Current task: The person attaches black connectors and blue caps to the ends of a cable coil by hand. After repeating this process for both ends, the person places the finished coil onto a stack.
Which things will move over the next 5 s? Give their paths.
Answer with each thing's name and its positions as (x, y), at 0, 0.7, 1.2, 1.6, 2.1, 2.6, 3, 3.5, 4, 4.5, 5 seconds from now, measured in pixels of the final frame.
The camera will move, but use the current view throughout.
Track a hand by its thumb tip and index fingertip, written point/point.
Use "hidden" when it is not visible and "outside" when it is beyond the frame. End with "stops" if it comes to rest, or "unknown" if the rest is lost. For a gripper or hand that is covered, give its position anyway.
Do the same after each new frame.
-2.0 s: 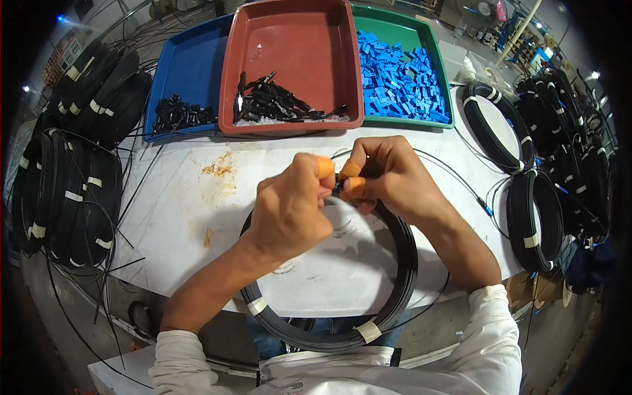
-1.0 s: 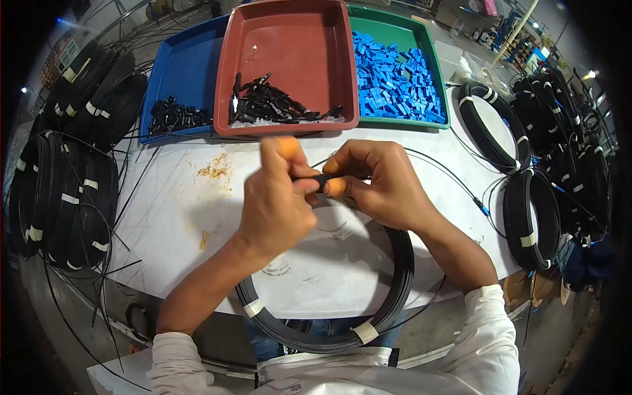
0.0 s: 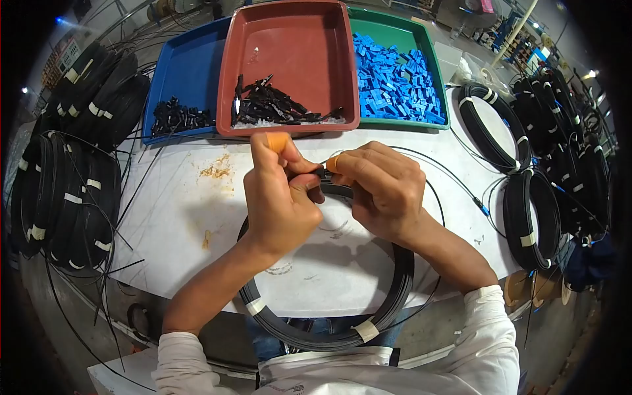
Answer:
black cable connector: (322, 172) (315, 170) (328, 185) (317, 176) (328, 183) (320, 183) (326, 176) (316, 181) (312, 193) (315, 194) (310, 183)
left hand: (303, 175)/(291, 154) (295, 169)/(284, 143) (313, 185)/(316, 173) (302, 177)/(291, 151) (306, 180)/(307, 161) (301, 188)/(302, 166) (312, 177)/(305, 148) (300, 181)/(300, 147) (297, 199)/(305, 167) (305, 200)/(307, 171) (288, 182)/(291, 165)
right hand: (351, 182)/(338, 167) (339, 181)/(329, 166) (332, 196)/(331, 190) (343, 190)/(330, 174) (330, 190)/(331, 178) (343, 193)/(331, 175) (340, 181)/(338, 165) (342, 183)/(334, 170) (337, 199)/(331, 187) (327, 193)/(323, 185) (336, 195)/(325, 177)

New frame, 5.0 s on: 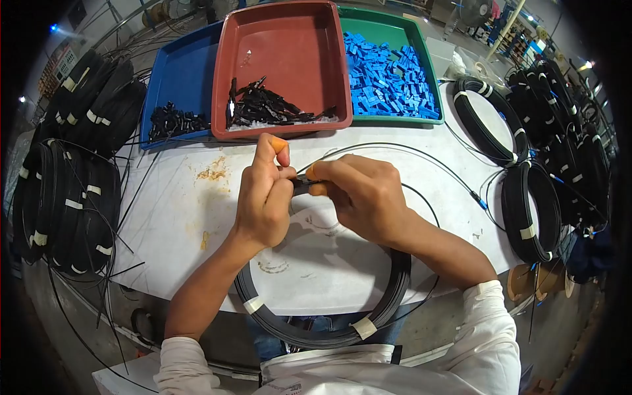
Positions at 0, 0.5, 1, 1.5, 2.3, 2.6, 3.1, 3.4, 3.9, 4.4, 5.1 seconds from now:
black cable coil with tape bands: (322, 266) (324, 265) (323, 263) (320, 260) (321, 261) (321, 260) (317, 254) (317, 254) (325, 263) stops
black cable connector: (301, 181) (307, 196) (291, 178) (310, 155) (308, 155) (307, 156) (313, 148) (316, 142) (341, 108) stops
left hand: (280, 180)/(282, 164) (294, 199)/(300, 177) (277, 177)/(276, 139) (250, 118)/(256, 101) (256, 119)/(260, 103) (256, 120)/(263, 106) (257, 95)/(267, 93) (263, 88)/(265, 78) (313, 96)/(300, 54) (312, 96)/(298, 55) (314, 86)/(297, 61)
right hand: (328, 192)/(315, 174) (330, 201)/(317, 192) (328, 199)/(303, 179) (349, 161)/(316, 154) (345, 163)/(316, 154) (343, 169)/(315, 155) (347, 162)/(322, 147) (351, 153)/(326, 140) (369, 131)/(356, 109) (367, 136)/(353, 112) (365, 129)/(356, 111)

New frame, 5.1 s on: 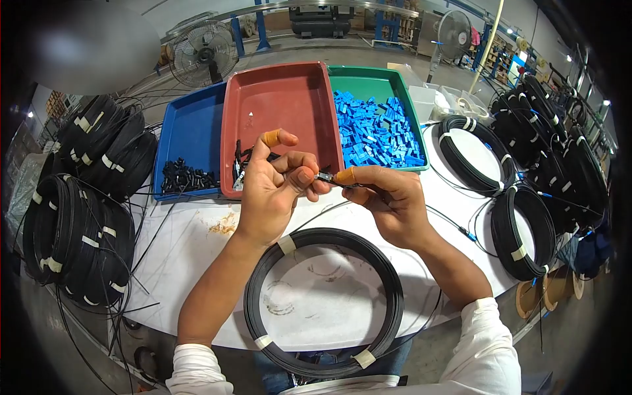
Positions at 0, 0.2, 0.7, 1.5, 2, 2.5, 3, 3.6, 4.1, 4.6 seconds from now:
black cable coil with tape bands: (324, 302) (323, 302) (323, 302) (322, 303) (329, 301) (331, 300) (337, 279) (336, 285) (332, 304) (324, 311)
black cable connector: (329, 179) (328, 179) (328, 181) (325, 182) (324, 187) (288, 241) (292, 277) (294, 275) (289, 271) (307, 224)
left hand: (307, 166)/(293, 139) (305, 164)/(292, 142) (315, 171)/(288, 144) (312, 171)/(290, 140) (308, 176)/(284, 145) (305, 187)/(306, 166) (359, 127)/(371, 126) (363, 138)/(366, 133) (374, 120)/(377, 119) (275, 173)/(274, 154)
right hand: (350, 193)/(342, 179) (350, 192)/(340, 179) (357, 194)/(343, 183) (349, 199)/(334, 188) (344, 197)/(333, 184) (314, 250)/(304, 236) (311, 277)/(305, 270) (312, 274)/(310, 268) (318, 275)/(298, 265) (333, 230)/(317, 220)

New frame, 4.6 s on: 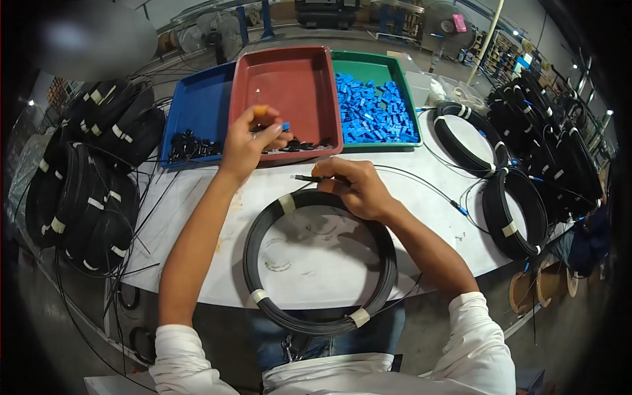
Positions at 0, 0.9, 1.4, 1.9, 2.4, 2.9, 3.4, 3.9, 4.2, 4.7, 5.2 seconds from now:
black cable coil with tape bands: (320, 263) (308, 251) (308, 254) (311, 255) (310, 252) (310, 250) (310, 251) (310, 251) (312, 252) (306, 243) (314, 240)
black cable connector: (307, 178) (284, 184) (308, 171) (302, 184) (297, 183) (290, 191) (290, 192) (298, 194) (303, 194) (296, 207) (297, 206)
blue connector cap: (285, 126) (265, 178) (270, 171) (259, 181) (261, 182) (270, 191) (268, 193) (283, 195) (289, 197) (290, 200) (290, 203)
left hand: (281, 132)/(280, 116) (264, 179)/(258, 155) (267, 177)/(248, 154) (266, 185)/(266, 171) (264, 182)/(256, 179) (281, 199)/(257, 167) (280, 200)/(261, 177) (295, 210)/(277, 174) (293, 212)/(283, 181) (275, 215)/(276, 212) (280, 210)/(282, 209)
right hand: (331, 185)/(317, 173) (320, 196)/(288, 179) (320, 178)/(321, 157) (318, 191)/(310, 177) (314, 190)/(310, 177) (310, 197)/(309, 181) (314, 198)/(309, 182) (314, 198)/(308, 172) (316, 195)/(315, 164) (309, 212)/(297, 191) (305, 212)/(298, 197)

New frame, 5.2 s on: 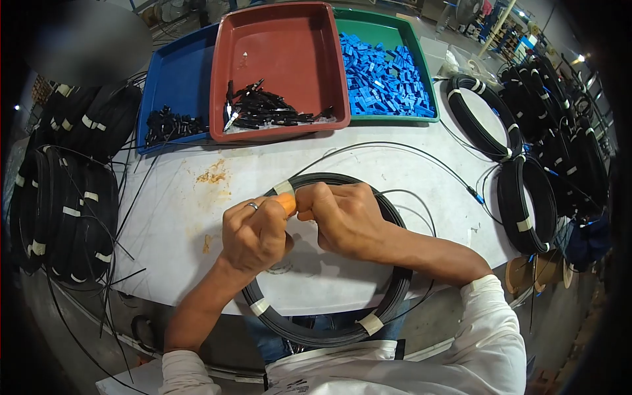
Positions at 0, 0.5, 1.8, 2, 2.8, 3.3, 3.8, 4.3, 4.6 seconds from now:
black cable coil with tape bands: (327, 260) (363, 266) (327, 316) (316, 378) (327, 316) (319, 289) (321, 286) (384, 283) (480, 258)
black cable connector: (300, 203) (302, 200) hidden hidden (350, 230) (197, 338) hidden hidden hidden
blue connector cap: (291, 199) (292, 203) hidden hidden hidden (198, 349) hidden hidden hidden
left hand: (278, 208)/(281, 210) (279, 200)/(273, 195) (326, 336)/(352, 323) (326, 347)/(382, 329) (264, 337)/(196, 321) (252, 317)/(209, 277) (248, 311)/(215, 272) (322, 301)/(319, 226) (455, 214)/(491, 155)
right hand: (310, 210)/(302, 194) (316, 213)/(305, 187) (269, 355)/(209, 311) outside/(568, 352) (402, 352)/(414, 315) (340, 249)/(334, 175) (356, 239)/(364, 197) (433, 253)/(450, 224) (515, 267)/(533, 245)

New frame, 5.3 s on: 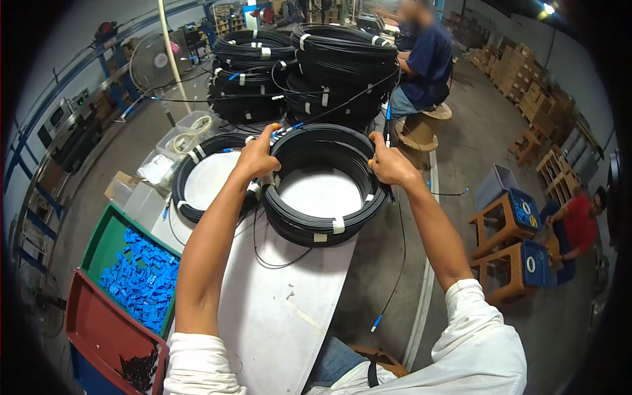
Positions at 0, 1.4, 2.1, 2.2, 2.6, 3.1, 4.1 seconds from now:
black cable coil with tape bands: (325, 179) (319, 179) (308, 183) (308, 183) (308, 183) (308, 183) hidden
left hand: (275, 167)/(277, 128) (268, 164)/(262, 136) (219, 244)/(199, 207) (199, 317)/(190, 295) outside unknown
right hand: (372, 162)/(374, 137) (366, 167)/(367, 136) (289, 332)/(278, 307) (258, 369)/(244, 361) outside outside unknown

